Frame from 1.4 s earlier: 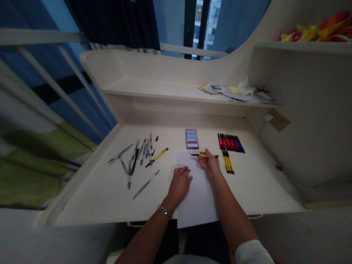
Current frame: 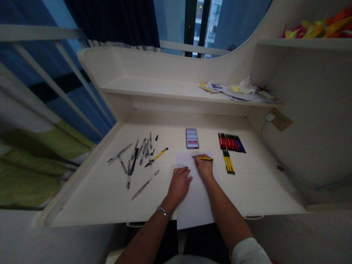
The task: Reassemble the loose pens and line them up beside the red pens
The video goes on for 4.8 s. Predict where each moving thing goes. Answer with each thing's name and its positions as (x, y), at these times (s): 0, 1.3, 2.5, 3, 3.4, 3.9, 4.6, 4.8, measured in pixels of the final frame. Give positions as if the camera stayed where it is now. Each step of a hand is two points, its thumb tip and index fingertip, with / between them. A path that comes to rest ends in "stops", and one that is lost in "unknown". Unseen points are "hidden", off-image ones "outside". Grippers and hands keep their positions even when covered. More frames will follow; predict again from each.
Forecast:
yellow pen with black grip: (203, 158) (204, 157) (215, 163) (226, 169) (222, 175) (216, 182) (235, 161) (234, 162)
left hand: (191, 178)/(192, 171) (191, 177)/(192, 171) (191, 177)/(192, 172) (195, 181)/(196, 177) (210, 182)/(209, 178) (209, 175)/(207, 169) (198, 185)/(199, 181) (198, 186)/(200, 183)
right hand: (197, 157)/(196, 158) (198, 156)/(197, 157) (218, 157)/(209, 159) (240, 160)/(230, 167) (238, 165)/(229, 172) (222, 191)/(218, 187) (237, 167)/(236, 166) (236, 167)/(235, 165)

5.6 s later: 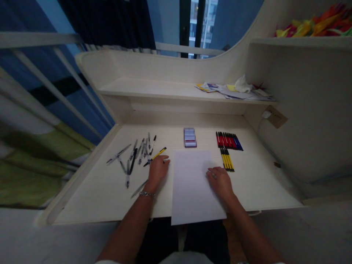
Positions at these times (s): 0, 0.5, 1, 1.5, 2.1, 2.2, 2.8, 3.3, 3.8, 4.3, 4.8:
yellow pen barrel: (158, 154) (162, 151) (170, 162) (193, 183) (192, 184) (192, 184) (194, 185) (189, 180) (190, 187) (190, 182) (188, 189)
black pen grip tip: (147, 164) (158, 156) (169, 148) (191, 167) (190, 168) (190, 168) (187, 169) (191, 166) (193, 171) (193, 173) (190, 170)
left hand: (169, 161)/(170, 158) (161, 152)/(160, 154) (174, 159)/(175, 158) (195, 175)/(199, 173) (187, 177)/(189, 177) (184, 180)/(187, 180) (182, 182)/(184, 183) (193, 175)/(194, 177) (194, 176)/(192, 181) (196, 179)/(193, 182) (192, 176)/(192, 180)
right hand: (210, 173)/(209, 169) (204, 177)/(203, 173) (204, 177)/(204, 172) (204, 177)/(204, 172) (205, 177)/(204, 173) (206, 176)/(204, 173) (186, 170)/(192, 170) (192, 166)/(189, 168) (192, 165)/(191, 168) (194, 164)/(190, 168) (192, 164)/(190, 165)

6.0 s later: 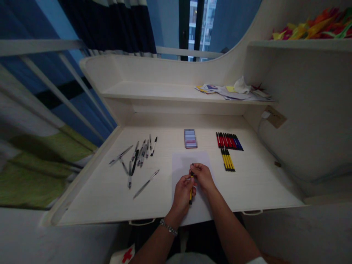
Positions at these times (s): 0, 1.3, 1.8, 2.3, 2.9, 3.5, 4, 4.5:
yellow pen barrel: (191, 192) (190, 191) (184, 197) (183, 195) (185, 198) (191, 200) (191, 193) (194, 189)
black pen grip tip: (192, 171) (191, 170) (189, 162) (186, 171) (190, 170) (183, 171) stops
thin ink refill: hidden hidden (185, 174) (183, 172) (186, 173) (199, 164) (196, 168) (197, 169)
left hand: (195, 178)/(194, 178) (194, 179)/(194, 178) (188, 183)/(187, 182) (187, 181)/(187, 179) (189, 184)/(189, 182) (195, 185)/(195, 184) (193, 182)/(191, 178) (196, 180)/(193, 181)
right hand: (192, 166)/(191, 168) (191, 164)/(188, 165) (188, 157)/(188, 158) (186, 163)/(185, 168) (193, 167)/(192, 169) (198, 163)/(197, 165) (195, 168)/(194, 172) (195, 177)/(192, 177)

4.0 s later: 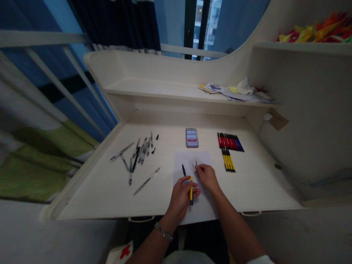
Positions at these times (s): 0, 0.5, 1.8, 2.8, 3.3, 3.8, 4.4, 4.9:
yellow pen barrel: (191, 191) (195, 188) (206, 170) (203, 168) (195, 175) (189, 182) (192, 178) (193, 179)
left hand: (194, 181)/(191, 177) (197, 179)/(193, 179) (198, 181)/(197, 179) (192, 185)/(193, 185) (195, 178)/(196, 175) (193, 178)/(193, 178) (196, 180)/(197, 180) (196, 182)/(197, 181)
right hand: (196, 167)/(194, 171) (196, 175)/(193, 176) (206, 172)/(206, 172) (204, 171)/(206, 171) (197, 177)/(194, 177) (202, 166)/(201, 165) (197, 169)/(194, 167) (195, 172)/(193, 172)

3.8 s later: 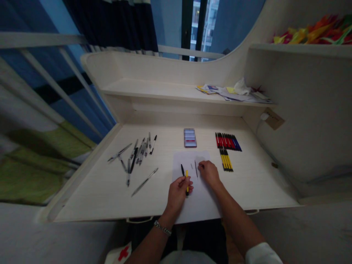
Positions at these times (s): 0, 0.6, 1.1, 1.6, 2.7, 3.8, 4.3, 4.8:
thin ink refill: (196, 169) (196, 169) (196, 169) (195, 165) (197, 163) (196, 161) (194, 165) (191, 168)
right hand: (200, 166)/(199, 165) (195, 169)/(192, 167) (193, 172)/(191, 172) (197, 168)/(199, 169) (202, 167)/(201, 164) (197, 160)/(197, 160) (193, 169)/(194, 171) (193, 165)/(195, 165)

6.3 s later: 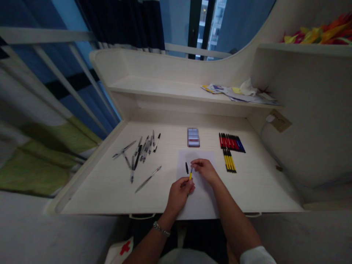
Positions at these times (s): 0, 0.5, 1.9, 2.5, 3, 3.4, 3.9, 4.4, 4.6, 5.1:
black pen grip tip: (187, 168) (195, 159) (199, 156) (200, 156) (201, 156) (202, 157) (197, 167) stops
right hand: (191, 165)/(190, 165) (194, 157)/(194, 158) (200, 154)/(199, 152) (201, 155)/(200, 152) (202, 155)/(201, 153) (202, 156)/(201, 153) (197, 166)/(196, 164) (196, 166)/(197, 165) (195, 166)/(198, 171) (198, 163)/(198, 166)

